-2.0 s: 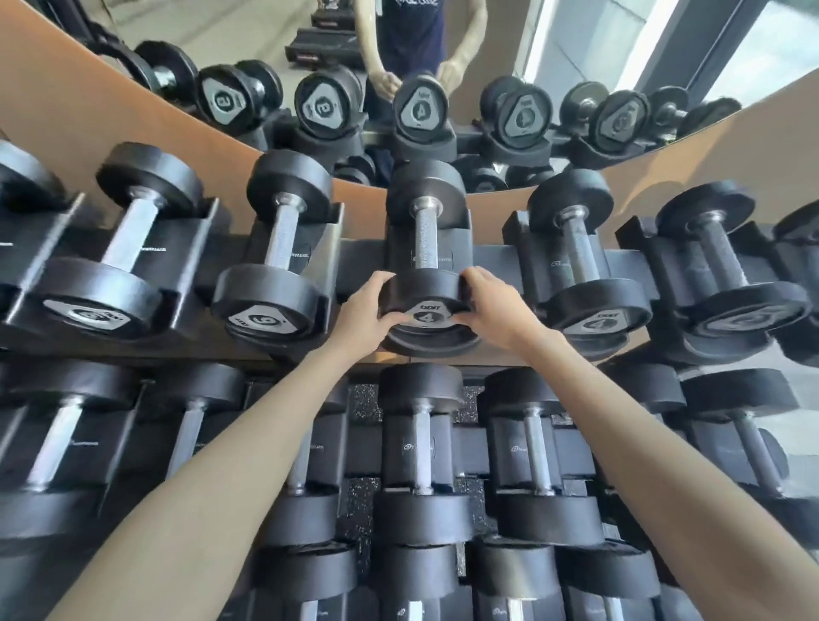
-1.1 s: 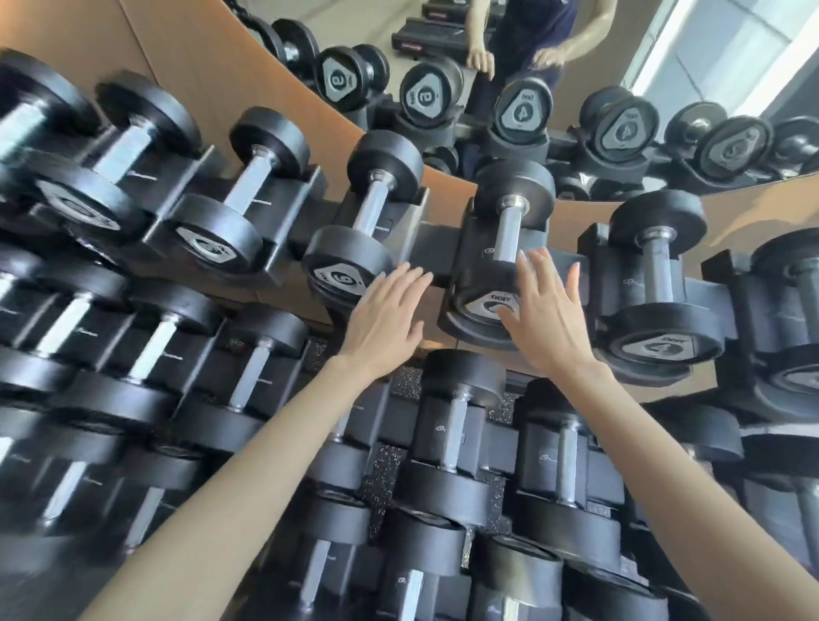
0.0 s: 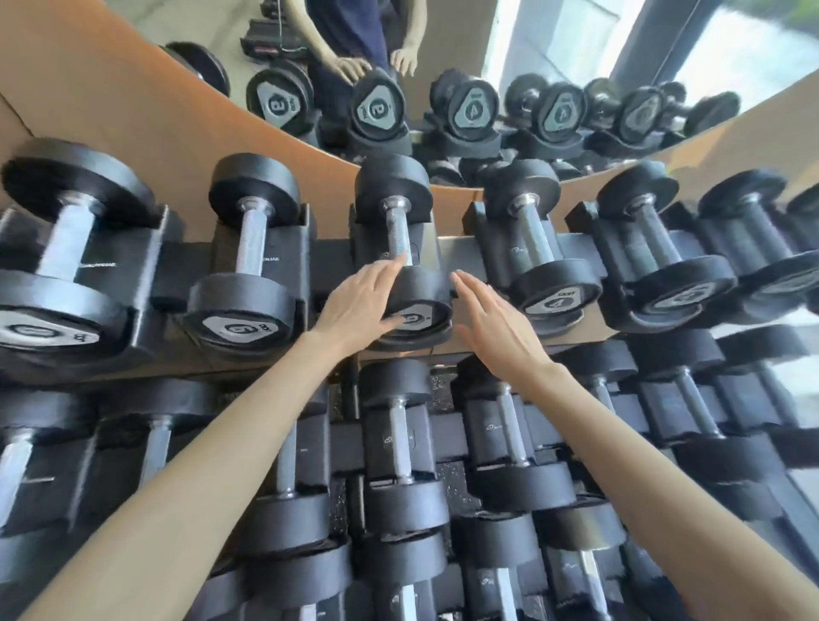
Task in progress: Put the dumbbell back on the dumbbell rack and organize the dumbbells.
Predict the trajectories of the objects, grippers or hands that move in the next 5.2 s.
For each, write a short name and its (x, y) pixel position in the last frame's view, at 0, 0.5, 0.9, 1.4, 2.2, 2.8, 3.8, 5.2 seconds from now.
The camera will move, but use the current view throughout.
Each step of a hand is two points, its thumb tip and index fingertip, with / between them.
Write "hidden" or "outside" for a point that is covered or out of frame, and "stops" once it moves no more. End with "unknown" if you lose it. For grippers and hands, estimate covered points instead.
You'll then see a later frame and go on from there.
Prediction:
left hand: (406, 316)/(400, 253) (389, 332)/(370, 291) (396, 309)/(403, 262) (393, 336)/(375, 294) (387, 331)/(378, 285) (387, 325)/(378, 284) (163, 489)/(154, 411) (248, 313)/(238, 261)
right hand: (456, 321)/(457, 268) (440, 307)/(429, 259) (448, 326)/(453, 278) (430, 310)/(426, 263) (426, 310)/(422, 254) (445, 313)/(444, 270) (309, 476)/(335, 412) (279, 338)/(288, 290)

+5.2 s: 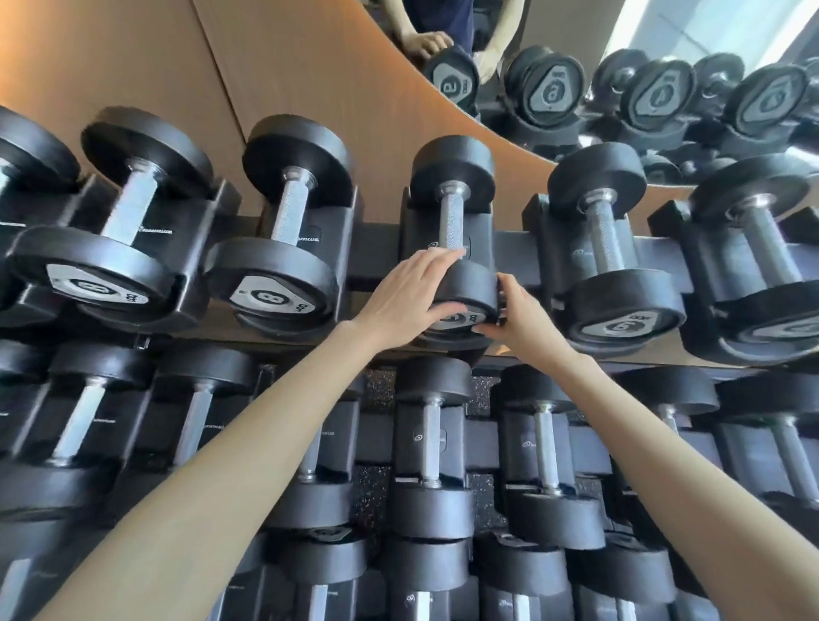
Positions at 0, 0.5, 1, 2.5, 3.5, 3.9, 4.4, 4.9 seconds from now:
left hand: (464, 302)/(457, 247) (436, 293)/(427, 258) (439, 301)/(427, 264) (473, 294)/(450, 263) (218, 320)/(200, 262) (210, 299)/(207, 239) (275, 271)/(268, 238) (215, 254)/(227, 245)
right hand: (476, 329)/(487, 282) (476, 315)/(478, 266) (477, 318)/(484, 257) (469, 326)/(484, 276) (350, 337)/(361, 275) (298, 314)/(314, 251) (304, 299)/(322, 245) (265, 279)/(282, 230)

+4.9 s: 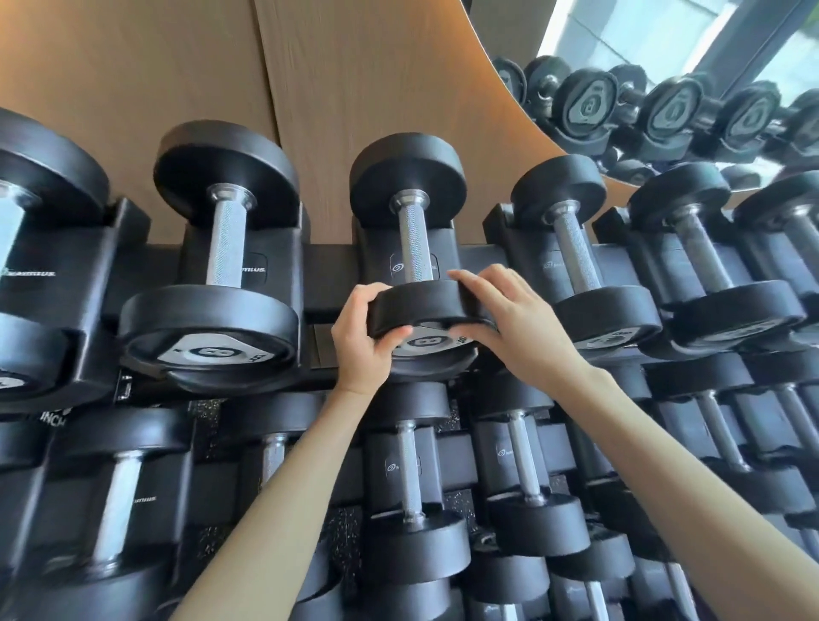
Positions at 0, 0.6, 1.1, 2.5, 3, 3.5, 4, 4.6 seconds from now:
left hand: (407, 304)/(387, 288) (484, 323)/(461, 275) (384, 304)/(379, 286) (427, 303)/(397, 295) (310, 378)/(299, 326) (139, 434)/(99, 361) (184, 350)/(186, 273) (213, 318)/(205, 275)
right hand: (448, 326)/(454, 268) (484, 322)/(478, 293) (409, 322)/(434, 277) (445, 314)/(457, 270) (441, 334)/(454, 266) (289, 429)/(308, 350) (270, 371)/(304, 305) (250, 344)/(270, 306)

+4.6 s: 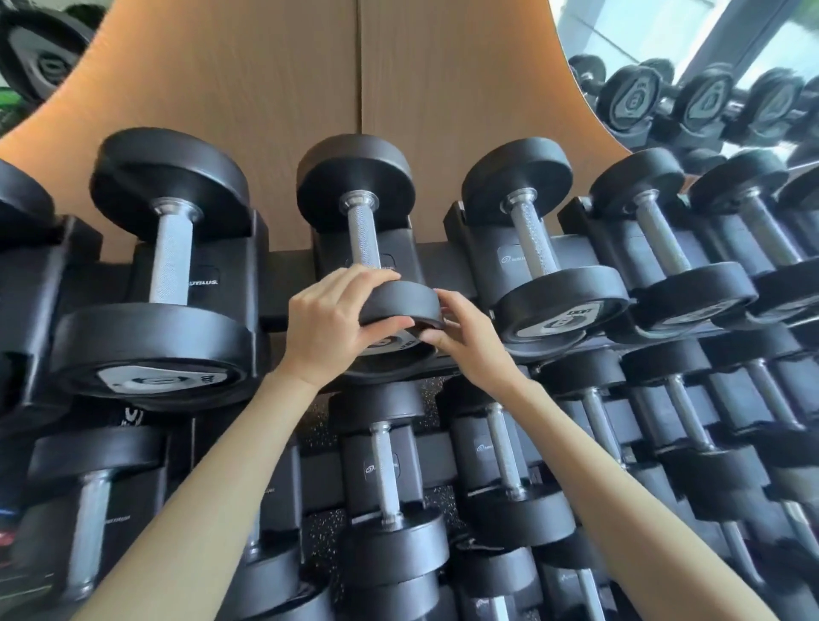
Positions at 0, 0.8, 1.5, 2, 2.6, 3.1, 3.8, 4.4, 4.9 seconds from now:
black 10 kg dumbbell: (171, 260) (171, 260) (171, 260) (171, 260) (171, 260) (171, 260) (171, 254) (152, 261) (160, 256)
left hand: (412, 308)/(389, 272) (368, 320)/(356, 281) (335, 309)/(333, 288) (337, 309)/(329, 298) (157, 423)/(124, 359) (15, 492)/outside (203, 362)/(187, 300) (123, 363)/(99, 309) (143, 375)/(148, 298)
right hand: (415, 332)/(421, 299) (425, 316)/(425, 281) (388, 318)/(408, 279) (378, 319)/(400, 275) (344, 390)/(341, 311) (199, 479)/(215, 392) (229, 365)/(252, 314) (145, 354)/(182, 297) (214, 352)/(226, 312)

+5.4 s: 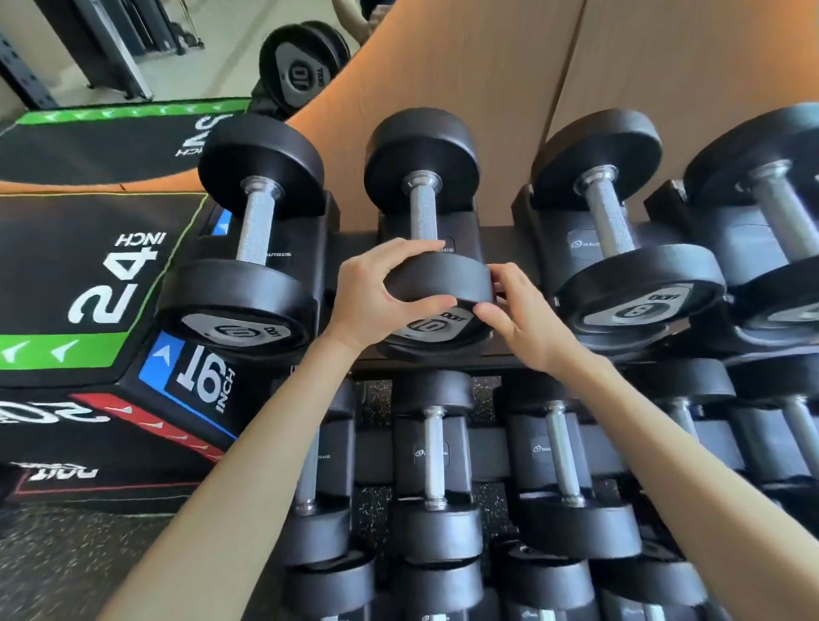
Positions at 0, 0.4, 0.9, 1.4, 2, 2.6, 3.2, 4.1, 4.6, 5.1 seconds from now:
left hand: (453, 290)/(440, 244) (407, 278)/(395, 258) (405, 294)/(390, 268) (431, 286)/(409, 256) (336, 350)/(347, 304) (225, 308)/(233, 256) (193, 304)/(180, 281) (223, 293)/(220, 252) (177, 290)/(194, 255) (138, 288)/(175, 266)
right hand: (467, 301)/(474, 275) (432, 301)/(477, 263) (430, 300)/(461, 256) (452, 290)/(458, 259) (443, 292)/(458, 258) (273, 317)/(294, 282) (199, 303)/(256, 262) (258, 303)/(276, 277) (224, 301)/(247, 266) (180, 301)/(225, 261)

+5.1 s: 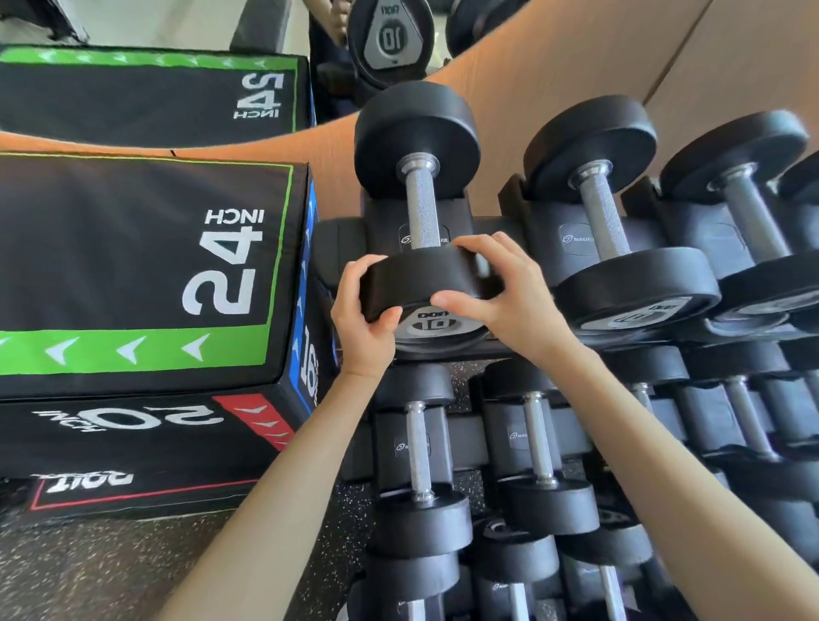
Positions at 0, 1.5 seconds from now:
left hand: (397, 279)/(386, 253) (432, 296)/(409, 260)
right hand: (435, 294)/(447, 249) (460, 280)/(468, 247)

